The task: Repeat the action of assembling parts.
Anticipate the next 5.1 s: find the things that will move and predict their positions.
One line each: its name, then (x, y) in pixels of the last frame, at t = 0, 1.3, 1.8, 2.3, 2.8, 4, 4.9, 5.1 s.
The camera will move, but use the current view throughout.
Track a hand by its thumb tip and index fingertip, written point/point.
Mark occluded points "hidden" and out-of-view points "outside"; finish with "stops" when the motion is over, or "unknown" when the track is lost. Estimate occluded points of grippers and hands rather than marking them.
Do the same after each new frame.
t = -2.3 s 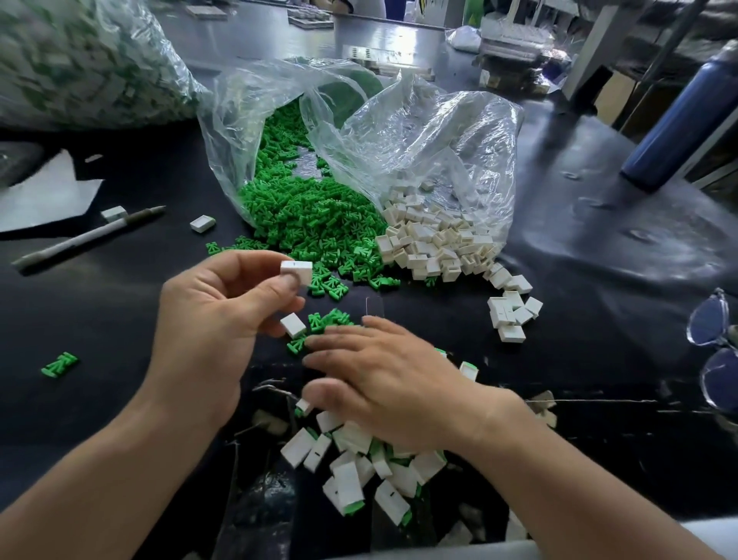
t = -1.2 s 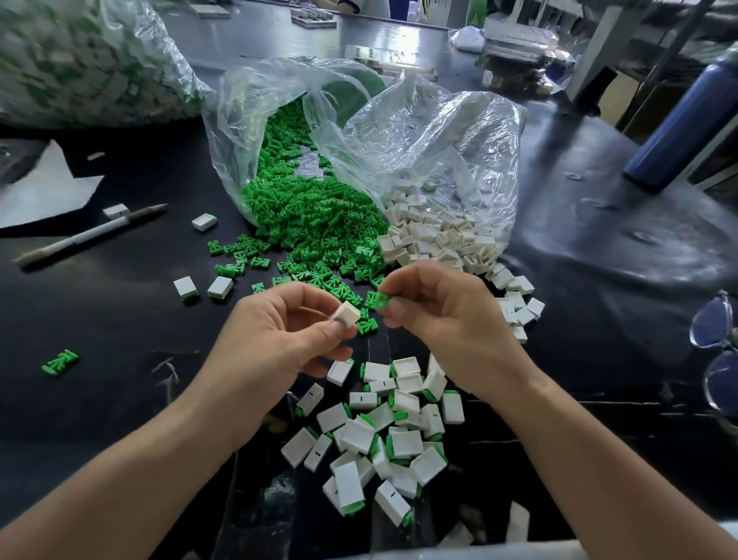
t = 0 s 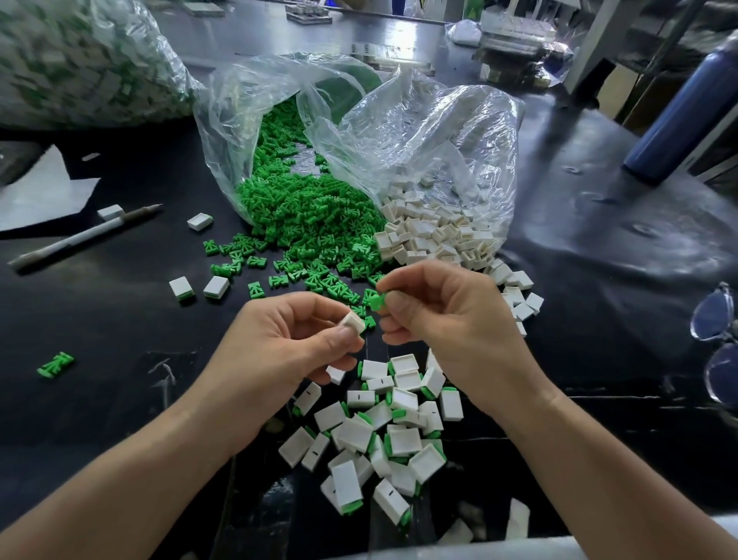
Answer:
white plastic block: (352, 323) (349, 327) (350, 355) (352, 323) (359, 321) (359, 335) (353, 328) (351, 329)
green plastic clip: (374, 300) (360, 324) (359, 353) (362, 322) (369, 316) (363, 323) hidden hidden
left hand: (362, 330)/(367, 326) (366, 336)/(371, 329) (365, 372)/(365, 367) (366, 343)/(374, 331) (371, 343)/(387, 321) (367, 339)/(389, 320) (362, 335)/(399, 312) (369, 345)/(401, 321)
right hand: (377, 301)/(369, 292) (358, 319)/(372, 351) (355, 345)/(382, 365) (353, 310)/(370, 351) (367, 273)/(335, 355) (365, 301)/(354, 360) (356, 315)/(343, 364) (357, 317)/(319, 355)

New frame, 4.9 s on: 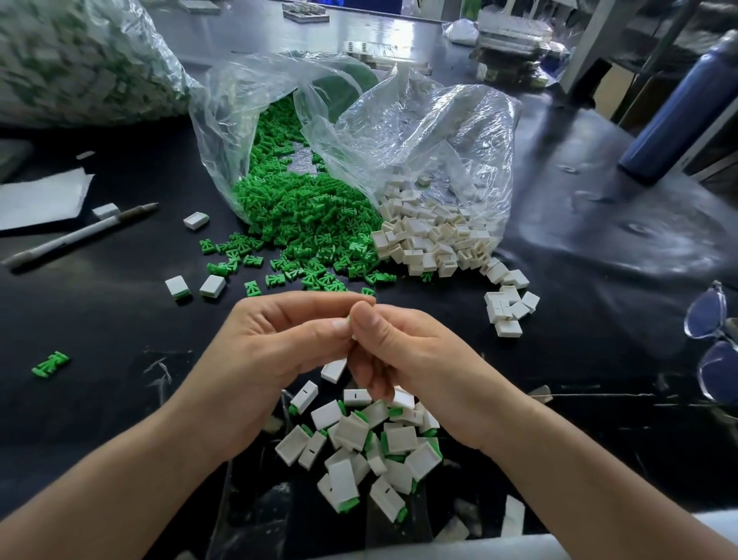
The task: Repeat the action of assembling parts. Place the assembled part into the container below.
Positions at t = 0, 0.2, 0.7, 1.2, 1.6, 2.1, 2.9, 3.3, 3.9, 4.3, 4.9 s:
white plastic block: (348, 327) (347, 328) (343, 330) (343, 331) (359, 358) (381, 396) hidden hidden hidden hidden hidden
white plastic block: hidden hidden hidden hidden hidden hidden (418, 291) (355, 319) (338, 324) stops
left hand: (357, 333)/(395, 311) (364, 344)/(396, 319) (352, 345)/(380, 327) (354, 349)/(379, 327) (358, 347)/(382, 318) (412, 414)/(402, 388) (351, 327)/(369, 324) (360, 337)/(364, 297) (359, 346)/(357, 322) (361, 343)/(364, 317) (360, 337)/(365, 327)
right hand: (351, 314)/(339, 363) (353, 316)/(315, 354) (335, 317)/(307, 333) (339, 318)/(311, 331) (344, 301)/(314, 342) (451, 279)/(461, 252) (403, 297)/(407, 269) (341, 344)/(350, 299) (354, 321)/(341, 310) (362, 326)/(352, 315) (357, 313)/(348, 304)

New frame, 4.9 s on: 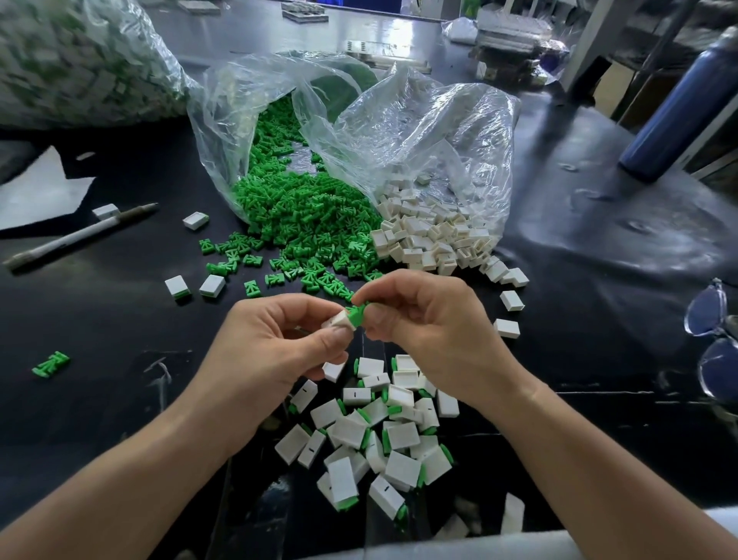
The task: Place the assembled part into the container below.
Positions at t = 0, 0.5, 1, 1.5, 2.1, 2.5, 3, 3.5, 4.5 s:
white plastic block: (340, 321) (346, 327) (344, 349) (343, 317) (346, 324) (348, 329) (350, 334) (349, 336) hidden
green plastic clip: (355, 314) (356, 325) (353, 347) (361, 313) (356, 318) (352, 320) (349, 322) hidden hidden
left hand: (359, 335)/(364, 325) (362, 337)/(368, 332) (360, 367)/(363, 364) (362, 342)/(375, 323) (364, 340)/(383, 315) (364, 335)/(383, 321) (351, 334)/(381, 320) (347, 345)/(374, 320) (358, 345)/(380, 316)
right hand: (356, 311)/(347, 303) (356, 316)/(352, 327) (355, 339)/(368, 357) (364, 292)/(363, 340) (352, 284)/(328, 365) (357, 304)/(322, 364) (347, 298)/(333, 359) (341, 297)/(332, 360) (348, 317)/(335, 353)

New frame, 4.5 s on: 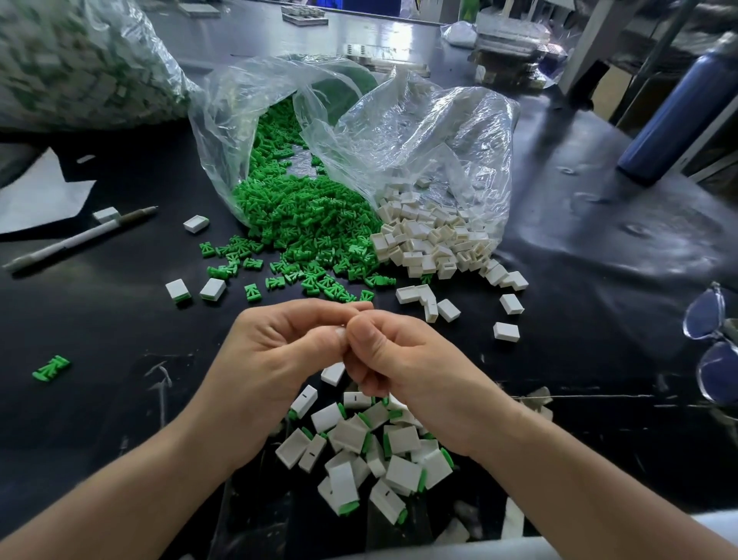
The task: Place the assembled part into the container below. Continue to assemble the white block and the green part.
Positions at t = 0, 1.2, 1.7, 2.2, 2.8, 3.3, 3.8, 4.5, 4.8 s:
white plastic block: hidden (356, 341) (387, 417) stops
green plastic clip: hidden (361, 328) (401, 425) stops
white plastic block: (407, 294) (407, 294) (410, 300) (345, 328) (346, 338) (342, 329) (341, 335) (343, 333) (347, 356)
green plastic clip: hidden hidden (351, 315) hidden hidden (370, 309) (355, 329) (354, 330) (355, 354)
left hand: (360, 349)/(381, 320) (358, 338)/(377, 318) (387, 373)/(403, 339) (367, 355)/(378, 314) (355, 356)/(355, 350) (355, 339)/(355, 330) (355, 342)/(360, 331) (357, 349)/(366, 348) (359, 375)/(364, 372)
right hand: (350, 321)/(336, 358) (402, 260)/(401, 284) (404, 298)/(398, 277) (335, 325)/(349, 317) (350, 329)/(349, 317) (369, 310)/(364, 293) (351, 333)/(345, 325) (353, 325)/(368, 351) (350, 347)/(372, 363)

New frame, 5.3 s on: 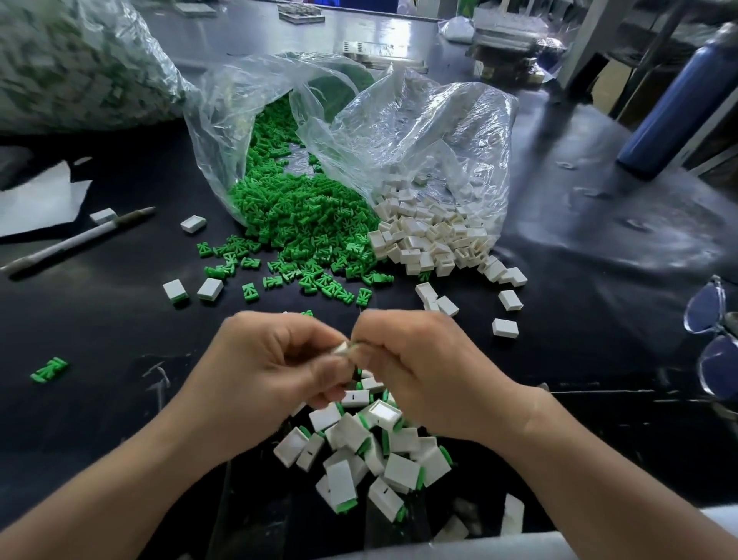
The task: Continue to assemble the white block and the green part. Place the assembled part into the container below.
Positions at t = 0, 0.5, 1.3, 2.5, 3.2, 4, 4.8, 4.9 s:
white plastic block: (341, 349) (348, 329) (347, 334) (342, 330) (341, 328) (358, 370) (361, 417) (361, 417)
green plastic clip: (354, 342) (358, 328) (348, 328) hidden hidden (364, 362) hidden hidden
left hand: (364, 376)/(360, 373) (353, 352)/(370, 327) (361, 344)/(380, 323) (368, 356)/(380, 331) (359, 347)/(379, 330) (370, 366)/(381, 349) (363, 351)/(377, 343) (359, 343)/(369, 334)
right hand: (345, 347)/(360, 364) (360, 289)/(309, 361) (353, 305)/(333, 362) (339, 315)/(307, 331) (339, 314)/(308, 334) (427, 254)/(425, 261) (410, 306)/(413, 289) (407, 300)/(409, 290)

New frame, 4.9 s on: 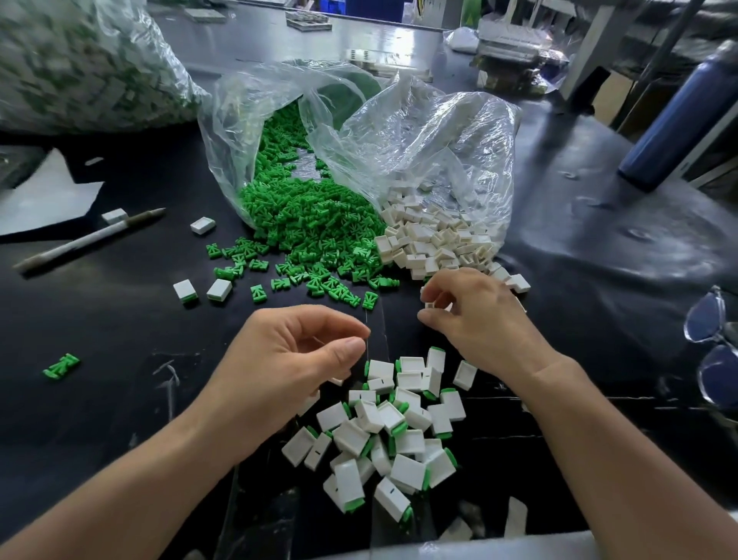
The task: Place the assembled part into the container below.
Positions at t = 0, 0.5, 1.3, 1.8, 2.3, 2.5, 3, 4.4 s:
white plastic block: (432, 306) (352, 332) (328, 311) stops
white plastic block: hidden hidden hidden hidden (304, 342) (314, 337) (351, 318) (353, 327)
green plastic clip: hidden hidden hidden (312, 342) (318, 345) (334, 339) (373, 317) (384, 307)
left hand: (370, 345)/(378, 336) (376, 340)/(377, 315) (322, 305)/(338, 290) (312, 329)/(319, 326) (309, 335)/(320, 322) (323, 336)/(335, 325) (362, 338)/(366, 312) (368, 346)/(368, 333)
right hand: (413, 304)/(415, 294) (344, 321)/(350, 325) (379, 297)/(384, 312) (380, 301)/(386, 314) (375, 306)/(379, 320) (374, 308)/(375, 320) (360, 322)/(361, 316) (370, 306)/(372, 294)

